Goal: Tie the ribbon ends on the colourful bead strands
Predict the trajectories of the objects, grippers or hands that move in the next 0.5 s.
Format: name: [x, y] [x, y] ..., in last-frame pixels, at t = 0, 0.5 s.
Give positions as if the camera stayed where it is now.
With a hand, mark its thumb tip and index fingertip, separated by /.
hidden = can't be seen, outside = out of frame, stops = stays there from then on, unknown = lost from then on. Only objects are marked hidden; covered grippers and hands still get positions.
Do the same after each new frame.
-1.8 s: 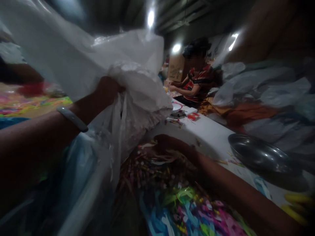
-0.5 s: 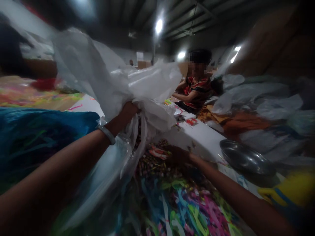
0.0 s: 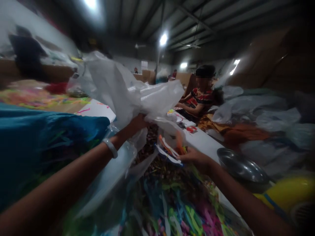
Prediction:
large white plastic bag: [132, 105] [128, 112]
bunch of orange, blue and white ribbons: [171, 149] [145, 191]
left hand: [154, 123]/[150, 116] [148, 186]/[150, 173]
right hand: [177, 159]/[170, 154] [150, 230]/[152, 220]

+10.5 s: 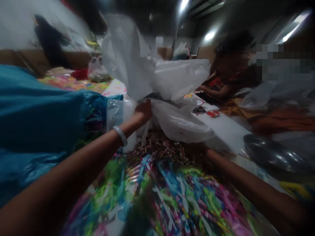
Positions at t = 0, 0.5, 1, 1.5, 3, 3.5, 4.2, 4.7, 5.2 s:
left hand: [149, 109]/[150, 105] [127, 193]/[132, 185] outside outside outside outside outside outside outside

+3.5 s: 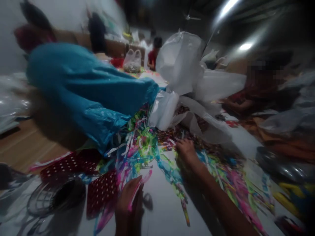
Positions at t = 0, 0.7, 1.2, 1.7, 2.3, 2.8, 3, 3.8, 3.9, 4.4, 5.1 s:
pink ribbon: [139, 187] [135, 176] [145, 198] [150, 212] [154, 218] [160, 198] [144, 212] [152, 223] [149, 204] [147, 207] [142, 208]
handful of colourful bead strands: hidden hidden [166, 174] [164, 189] [175, 197] [193, 204] [174, 219] [173, 192] [179, 191] [173, 206] [174, 214]
left hand: [140, 191]/[140, 179] [135, 174]/[137, 183] [145, 192]/[146, 192] [152, 201]/[153, 203] [151, 200]/[154, 207] [142, 201]/[146, 201] [150, 201]/[153, 205] [146, 229]/outside [133, 208]/[146, 210] [145, 203]/[147, 207] [144, 204]/[146, 206]
right hand: [176, 150]/[174, 148] [161, 142]/[160, 141] [157, 174]/[156, 169] [156, 195]/[157, 190] [165, 209]/[165, 201] [176, 199]/[176, 197] [165, 220]/[159, 218] [161, 195]/[162, 197] [165, 189]/[165, 193] [160, 205]/[162, 201] [160, 210]/[163, 205]

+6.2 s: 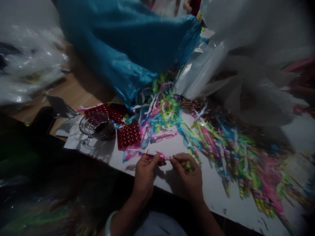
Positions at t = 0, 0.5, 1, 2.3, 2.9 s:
pink ribbon: [158, 155] [158, 156] [165, 155] [205, 134] [205, 134]
pink ribbon: [164, 135] [164, 135] [164, 135] [164, 150] [164, 154]
handful of colourful bead strands: [187, 167] [185, 168] [184, 170] [184, 155] [188, 155]
left hand: [161, 153]/[160, 156] [162, 153]/[159, 158] [170, 154]/[165, 155] [172, 147]/[171, 152] [172, 151]/[172, 155]
right hand: [173, 159]/[175, 159] [171, 167]/[166, 159] [171, 167]/[172, 169] [175, 156]/[177, 155] [180, 154]/[181, 153]

